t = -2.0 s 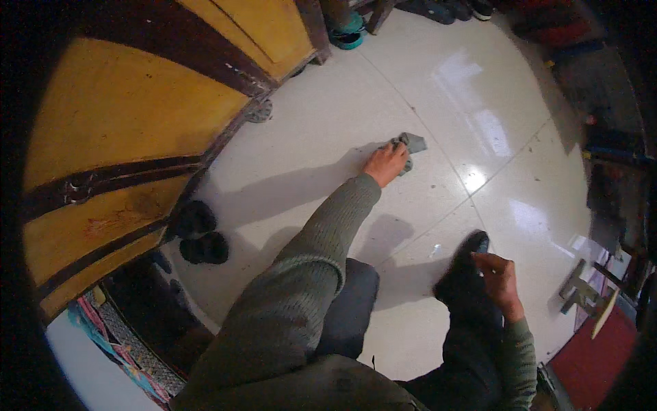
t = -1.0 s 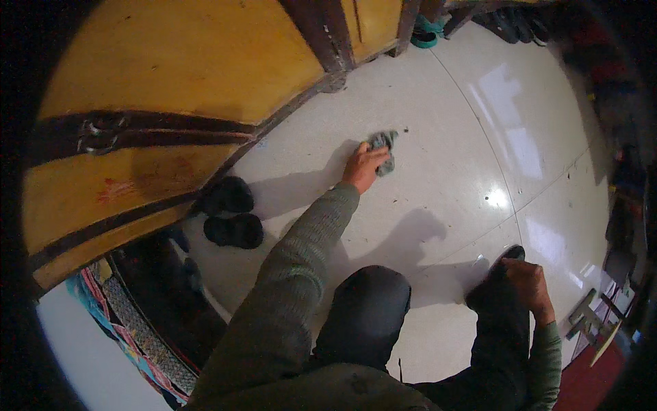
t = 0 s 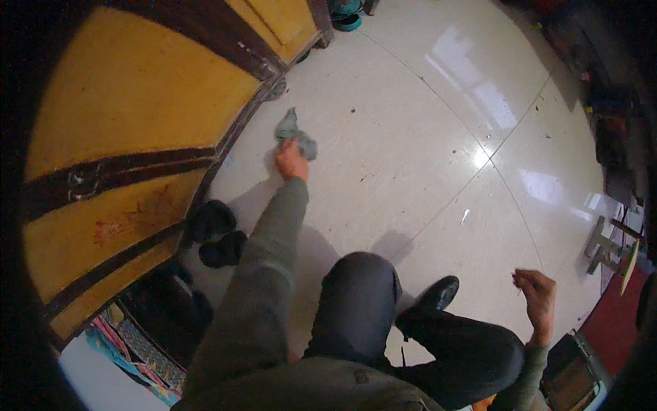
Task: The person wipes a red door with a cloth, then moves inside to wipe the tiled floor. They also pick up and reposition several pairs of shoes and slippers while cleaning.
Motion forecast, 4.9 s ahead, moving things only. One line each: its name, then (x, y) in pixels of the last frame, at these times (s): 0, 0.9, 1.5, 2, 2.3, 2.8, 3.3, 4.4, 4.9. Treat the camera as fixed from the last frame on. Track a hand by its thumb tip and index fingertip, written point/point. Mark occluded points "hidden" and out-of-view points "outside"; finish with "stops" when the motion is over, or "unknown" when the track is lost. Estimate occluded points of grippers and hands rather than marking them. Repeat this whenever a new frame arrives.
grey-green cloth: (294, 135) (423, 217) (300, 161) (367, 201) (343, 234) (400, 216) (378, 237) (234, 245) (206, 234)
pair of black slippers: (217, 235) (217, 235) (217, 235) (217, 235) (217, 235) (224, 230) (230, 246) (220, 320) (220, 320)
left hand: (310, 144)/(310, 138) (397, 215)/(412, 210) (303, 180)/(308, 169) (358, 221)/(366, 207) (341, 237)/(337, 221) (231, 238)/(210, 236) (234, 242)/(221, 239) (236, 247)/(226, 244) (206, 239)/(195, 239)
right hand: (527, 275)/(524, 268) (533, 262)/(529, 255) (524, 248)/(519, 244) (453, 238)/(446, 232) (380, 249)/(354, 224) (392, 224)/(385, 198) (374, 240)/(364, 216) (301, 246)/(294, 230) (440, 244)/(439, 235)

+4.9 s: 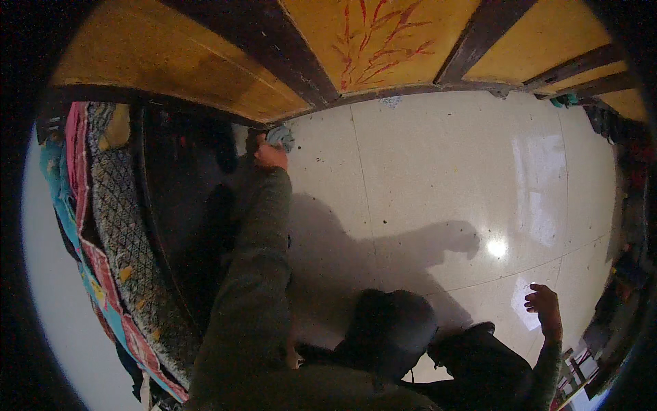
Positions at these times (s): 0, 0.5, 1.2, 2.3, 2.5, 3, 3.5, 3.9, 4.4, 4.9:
grey-green cloth: (280, 138) (339, 142) (374, 130) (358, 154) (413, 195) (358, 188) (257, 176) (429, 230) (451, 205) (312, 167)
left hand: (276, 143)/(262, 133) (328, 148)/(327, 140) (377, 138)/(374, 134) (354, 167)/(353, 171) (389, 204)/(396, 188) (354, 195)/(352, 194) (263, 194)/(261, 185) (418, 228)/(432, 216) (437, 214)/(446, 208) (299, 177)/(295, 167)
right hand: (532, 291)/(530, 284) (405, 226)/(402, 216) (424, 264)/(422, 260) (419, 272)/(418, 267) (409, 258)/(406, 254) (406, 272)/(403, 268) (399, 272)/(396, 268) (419, 280)/(416, 275) (417, 283)/(415, 279) (414, 275)/(412, 272)

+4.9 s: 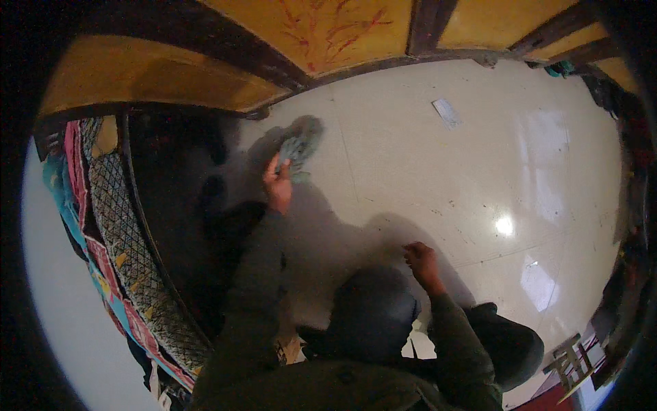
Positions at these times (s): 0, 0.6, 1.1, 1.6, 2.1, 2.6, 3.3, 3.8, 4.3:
grey-green cloth: (298, 149) (276, 143) (392, 128) (354, 99) (479, 158) (473, 195) (315, 180) (469, 231) (383, 185)
left hand: (286, 160)/(282, 150) (278, 160)/(267, 143) (397, 141)/(404, 130) (361, 111)/(362, 98) (464, 158)/(472, 152) (464, 212)/(472, 204) (319, 196)/(316, 181) (458, 240)/(463, 228) (379, 199)/(378, 185)
right hand: (408, 252)/(406, 248) (403, 252)/(401, 248) (402, 256)/(402, 252) (527, 248)/(526, 240) (489, 284)/(488, 276) (484, 273)/(482, 268) (474, 267)/(470, 263) (474, 268)/(470, 264) (457, 274)/(451, 268)

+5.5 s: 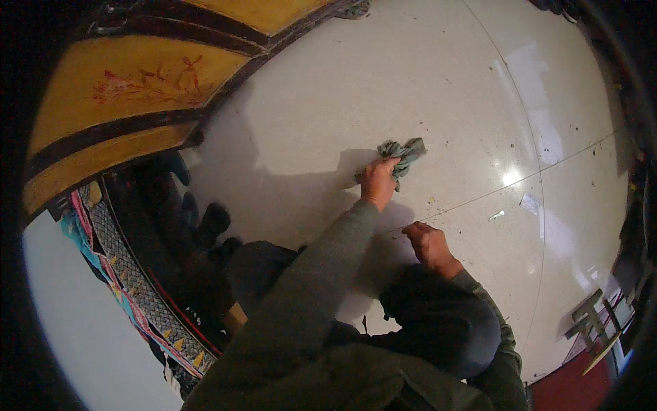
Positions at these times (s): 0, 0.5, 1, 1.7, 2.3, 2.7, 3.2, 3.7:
grey-green cloth: (400, 155) (405, 143) (415, 133) (415, 135) (419, 138) (467, 122) (523, 143) (434, 74)
left hand: (385, 168)/(397, 156) (391, 153)/(390, 145) (390, 166)/(385, 149) (383, 155)/(381, 130) (372, 167)/(372, 146) (345, 164)/(345, 141) (364, 158)/(352, 114) (379, 169)/(353, 119)
right hand: (413, 238)/(406, 231) (396, 210)/(393, 183) (396, 168)/(390, 144) (405, 166)/(399, 145) (408, 166)/(410, 146) (450, 136)/(453, 120) (513, 163)/(518, 141) (430, 99)/(432, 81)

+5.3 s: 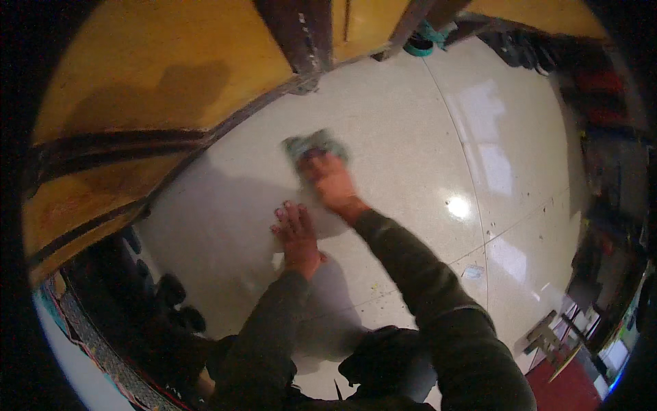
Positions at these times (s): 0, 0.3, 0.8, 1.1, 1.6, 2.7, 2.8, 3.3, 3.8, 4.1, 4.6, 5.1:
grey-green cloth: (315, 149) (468, 128) (422, 181) (474, 215) (500, 235) (462, 234) (491, 248) (370, 185) (384, 138) (386, 218) (328, 226) (350, 212)
left hand: (325, 255)/(299, 207) (320, 254)/(293, 206) (313, 252)/(290, 200) (313, 249)/(291, 196) unknown
right hand: (329, 168)/(328, 145) (450, 144)/(462, 127) (411, 202)/(414, 190) (454, 228)/(463, 214) (484, 244)/(496, 231) (446, 252)/(452, 243) (477, 260)/(483, 250) (360, 208)/(360, 196) (379, 168)/(376, 152) (392, 242)/(382, 229) (352, 251)/(332, 244) (364, 242)/(347, 220)

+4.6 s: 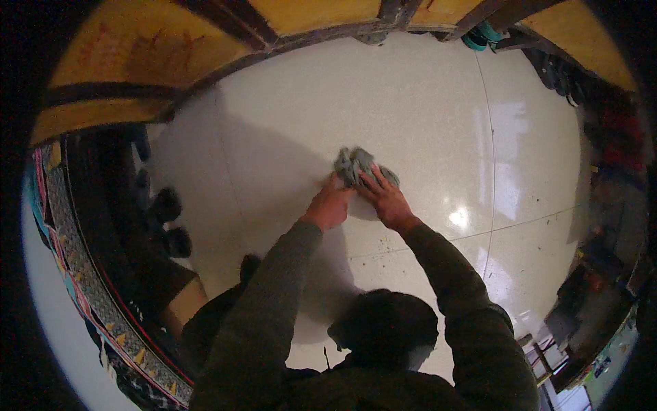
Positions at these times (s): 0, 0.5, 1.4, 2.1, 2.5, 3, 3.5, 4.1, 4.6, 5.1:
grey-green cloth: (359, 167) (387, 157) (479, 232) (472, 228) (513, 258) (455, 348) (275, 222) (350, 287) (367, 303) (204, 223)
left hand: (346, 213)/(354, 183) (334, 195)/(345, 163) (394, 161)/(416, 143) (561, 172)/(545, 153) (492, 177)/(511, 156) (482, 166)/(512, 143) (512, 204)/(525, 203) (402, 271)/(403, 295) (366, 312)/(369, 317) (355, 338)/(352, 338)
right hand: (374, 199)/(357, 186) (393, 189)/(380, 167) (459, 253)/(468, 235) (462, 243)/(464, 230) (501, 272)/(513, 260) (443, 350)/(455, 353) (292, 209)/(281, 224) (343, 272)/(347, 291) (358, 301)/(367, 305) (211, 210)/(205, 219)

